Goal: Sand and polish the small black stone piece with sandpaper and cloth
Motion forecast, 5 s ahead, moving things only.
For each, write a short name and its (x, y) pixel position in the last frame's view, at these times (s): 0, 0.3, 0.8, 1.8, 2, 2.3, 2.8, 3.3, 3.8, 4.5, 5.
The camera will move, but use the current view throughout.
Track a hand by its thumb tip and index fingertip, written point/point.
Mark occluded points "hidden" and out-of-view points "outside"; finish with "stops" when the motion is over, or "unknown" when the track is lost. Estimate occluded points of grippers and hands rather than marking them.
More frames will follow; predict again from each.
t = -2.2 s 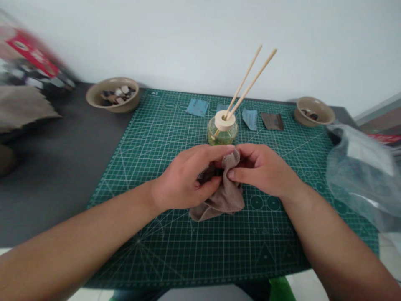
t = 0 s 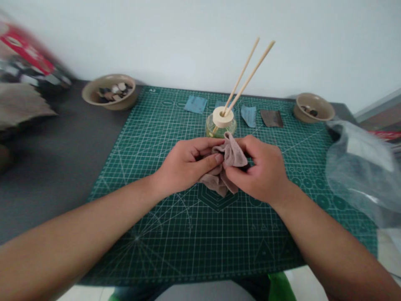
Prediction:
brown polishing cloth: (226, 166) (224, 165) (222, 171) (224, 167) (223, 169) (221, 169) (223, 168) (222, 169) (223, 169) (217, 170) (220, 172)
left hand: (226, 160)/(234, 144) (221, 159)/(229, 147) (217, 159)/(234, 154) (211, 162)/(231, 144) (215, 163)/(232, 150) (218, 153)/(222, 143) (188, 126)/(212, 123) (186, 123)/(214, 126) (186, 123)/(214, 128) (223, 157)/(224, 154) (219, 163)/(222, 167)
right hand: (229, 162)/(232, 161) (228, 164)/(231, 162) (226, 164)/(232, 160) (236, 157)/(242, 155) (235, 158)/(242, 156) (236, 158)/(243, 156) (238, 156)/(246, 155) (238, 157)/(245, 156) (238, 159)/(245, 157) (233, 161)/(238, 156) (220, 166)/(232, 149)

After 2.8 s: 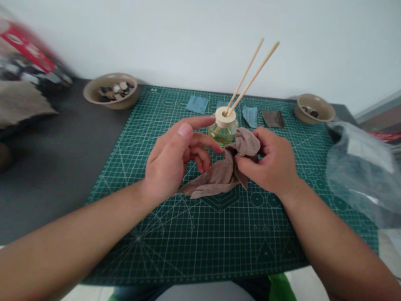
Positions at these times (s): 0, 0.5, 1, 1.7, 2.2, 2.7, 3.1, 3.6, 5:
brown polishing cloth: (227, 167) (226, 168) (227, 169) (222, 170) (223, 172) (221, 181) (218, 169) (219, 168) (222, 184)
left hand: (191, 125)/(215, 123) (190, 122)/(218, 126) (190, 122)/(218, 128) (226, 157)/(227, 154) (222, 163)/(225, 167) (232, 171)/(222, 149) (219, 161)/(217, 123) (217, 165)/(216, 116) (221, 175)/(234, 148)
right hand: (240, 156)/(249, 155) (240, 157)/(248, 156) (240, 158)/(248, 157) (236, 161)/(241, 156) (222, 166)/(234, 149) (219, 171)/(227, 148) (218, 174)/(231, 129) (221, 175)/(231, 165) (231, 170)/(224, 160)

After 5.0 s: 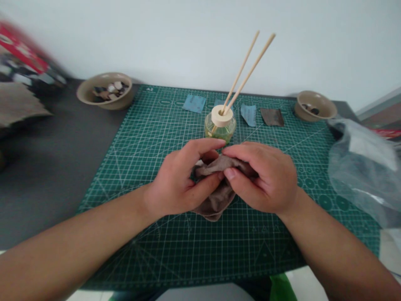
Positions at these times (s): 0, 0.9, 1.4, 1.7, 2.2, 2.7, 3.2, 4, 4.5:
brown polishing cloth: (218, 186) (216, 190) (218, 191) (218, 194) (217, 194) (214, 195) (216, 194) (211, 192) (210, 193)
left hand: (218, 176)/(230, 149) (227, 172)/(230, 167) (227, 178)/(229, 175) (227, 181)/(228, 178) (226, 179)/(225, 176) (224, 175)/(219, 177) (223, 175)/(223, 172) (230, 168)/(227, 160) (224, 157)/(225, 164)
right hand: (228, 171)/(221, 161) (228, 169)/(223, 163) (227, 170)/(224, 169) (227, 171)/(226, 173) (228, 170)/(220, 159) (225, 173)/(218, 160) (226, 167)/(220, 161) (225, 167)/(223, 163) (223, 166)/(224, 169)

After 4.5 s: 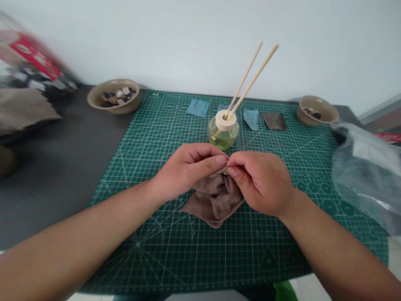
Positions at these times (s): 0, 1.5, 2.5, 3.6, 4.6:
left hand: (229, 160)/(229, 167) (224, 161)/(220, 169) (229, 171)/(229, 168) (222, 177)/(231, 163) (222, 171)/(222, 171)
right hand: (227, 169)/(228, 172) (220, 186)/(221, 169) (221, 180)/(226, 172) (219, 180)/(223, 160) (224, 175)/(229, 165)

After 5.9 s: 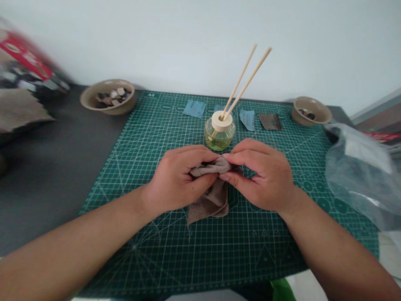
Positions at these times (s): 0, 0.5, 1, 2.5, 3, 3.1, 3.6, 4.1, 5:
brown polishing cloth: (212, 191) (213, 200) (212, 201) (214, 197) (216, 199) stops
left hand: (214, 172)/(224, 168) (214, 176)/(219, 181) (215, 179)/(214, 182) (224, 177)/(223, 171) (225, 177)/(219, 174) (225, 177)/(219, 174) (225, 177)/(212, 181) (219, 179)/(217, 182) (223, 180)/(213, 188)
right hand: (221, 175)/(222, 167) (216, 186)/(222, 171) (217, 189)/(221, 181) (225, 169)/(222, 171) (226, 172)/(224, 172) (225, 172)/(223, 173) (225, 175)/(222, 174) (221, 182)/(221, 173) (224, 182)/(224, 177)

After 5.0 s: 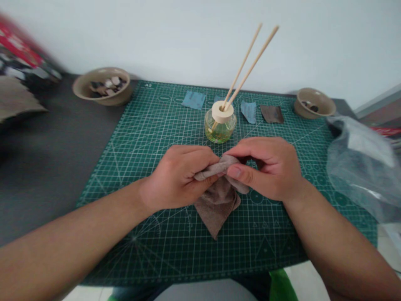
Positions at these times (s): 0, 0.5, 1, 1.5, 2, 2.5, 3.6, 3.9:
left hand: (223, 172)/(213, 180) (222, 176)/(214, 180) (225, 175)/(218, 173) (225, 174)/(218, 174) (220, 172)/(213, 176) (228, 178)/(219, 176) (222, 173)/(210, 184) (222, 174)/(207, 183)
right hand: (225, 173)/(224, 169) (220, 182)/(220, 171) (226, 167)/(223, 167) (223, 173)/(221, 164) (220, 177)/(220, 161) (224, 168)/(223, 167) (219, 177)/(223, 168) (220, 177)/(224, 171)

